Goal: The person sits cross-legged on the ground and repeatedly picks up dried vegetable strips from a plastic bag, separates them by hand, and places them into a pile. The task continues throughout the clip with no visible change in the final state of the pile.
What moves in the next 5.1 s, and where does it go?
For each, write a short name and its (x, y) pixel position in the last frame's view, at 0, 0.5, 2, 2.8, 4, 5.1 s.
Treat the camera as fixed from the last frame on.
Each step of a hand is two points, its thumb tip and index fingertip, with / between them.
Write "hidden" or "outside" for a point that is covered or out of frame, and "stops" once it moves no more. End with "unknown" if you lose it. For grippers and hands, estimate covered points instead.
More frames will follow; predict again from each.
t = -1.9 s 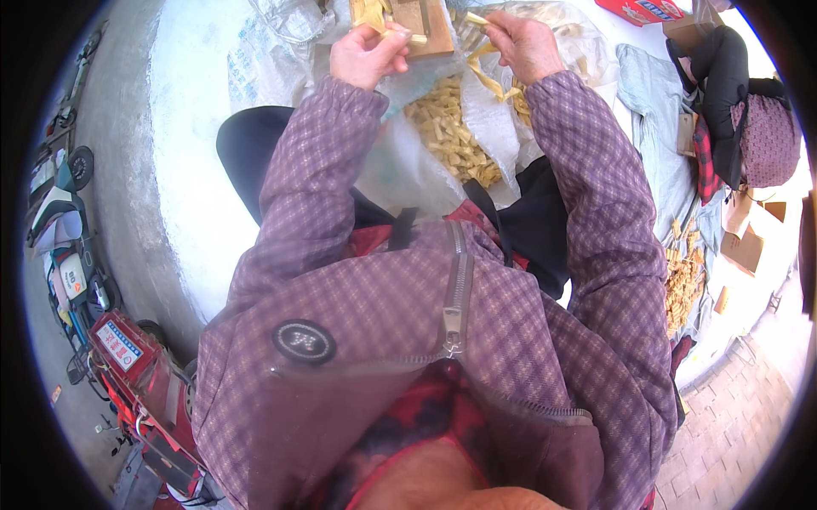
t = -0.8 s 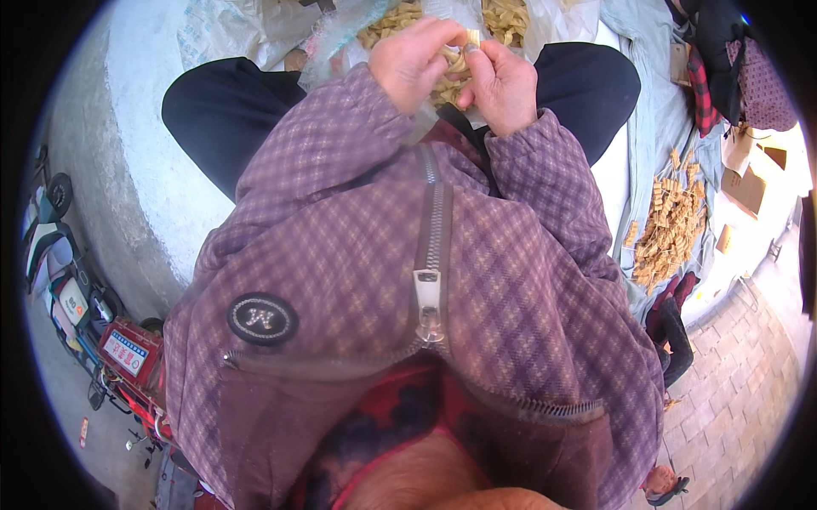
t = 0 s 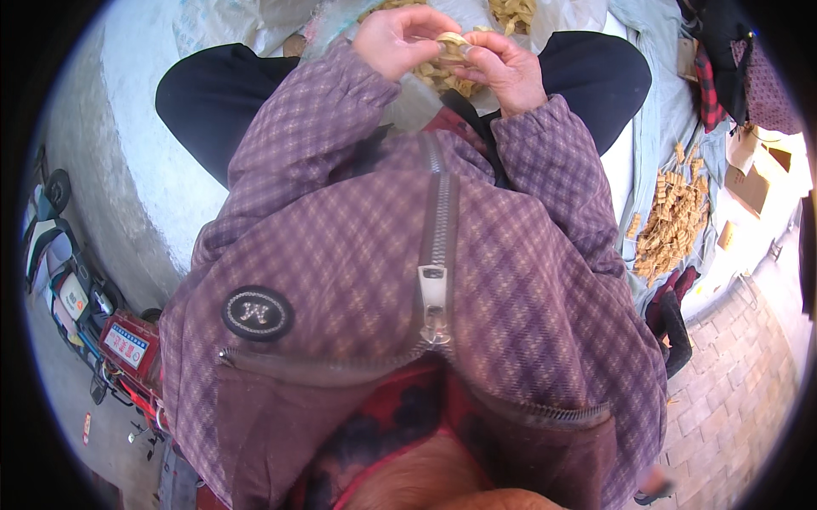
long pale yellow dried strip: (452, 46) (456, 40) outside outside (434, 44) (443, 57)
left hand: (439, 45)/(453, 27) (450, 55)/(446, 44) outside outside (424, 44)/(436, 30) (434, 62)/(426, 68)
right hand: (465, 49)/(455, 38) (456, 45)/(450, 41) outside outside (442, 50)/(443, 40) (455, 51)/(441, 60)

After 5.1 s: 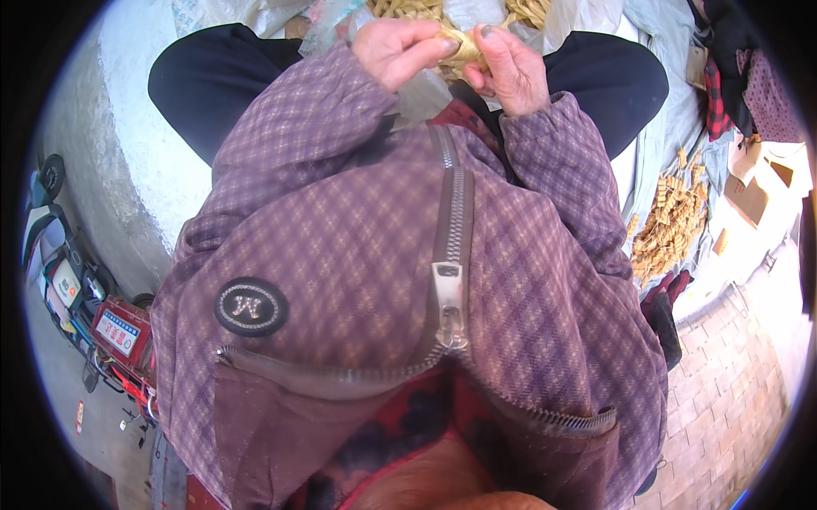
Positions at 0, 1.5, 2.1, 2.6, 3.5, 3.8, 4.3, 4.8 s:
long pale yellow dried strip: (462, 46) outside outside (485, 24) (466, 36) (447, 46) (467, 32) (465, 50)
left hand: (452, 50)/(442, 56) outside (458, 0)/(477, 32) (460, 55)/(472, 47) (443, 36)/(452, 25) (429, 38)/(436, 22) (466, 45)/(456, 30) (398, 11)/(379, 51)
right hand: (475, 41)/(459, 48) outside outside (489, 38)/(487, 35) (478, 43)/(469, 31) (473, 38)/(443, 29) (474, 30)/(454, 27) (491, 70)/(482, 60)

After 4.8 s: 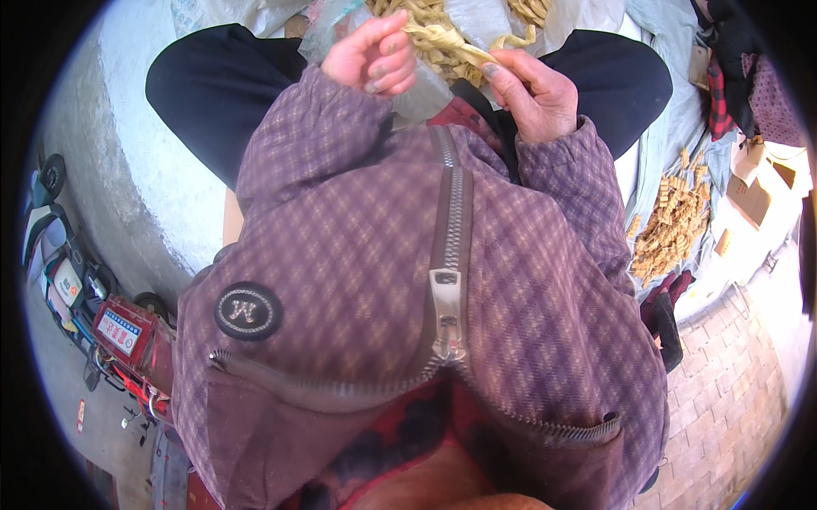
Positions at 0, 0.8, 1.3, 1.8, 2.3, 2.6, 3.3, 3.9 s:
long pale yellow dried strip: (462, 48) (461, 84) hidden outside (492, 25) (478, 32) (459, 43) (464, 39)
left hand: (394, 10)/(376, 50) (433, 61)/(435, 62) unknown
right hand: (489, 68)/(479, 59) (488, 100)/(475, 102) unknown

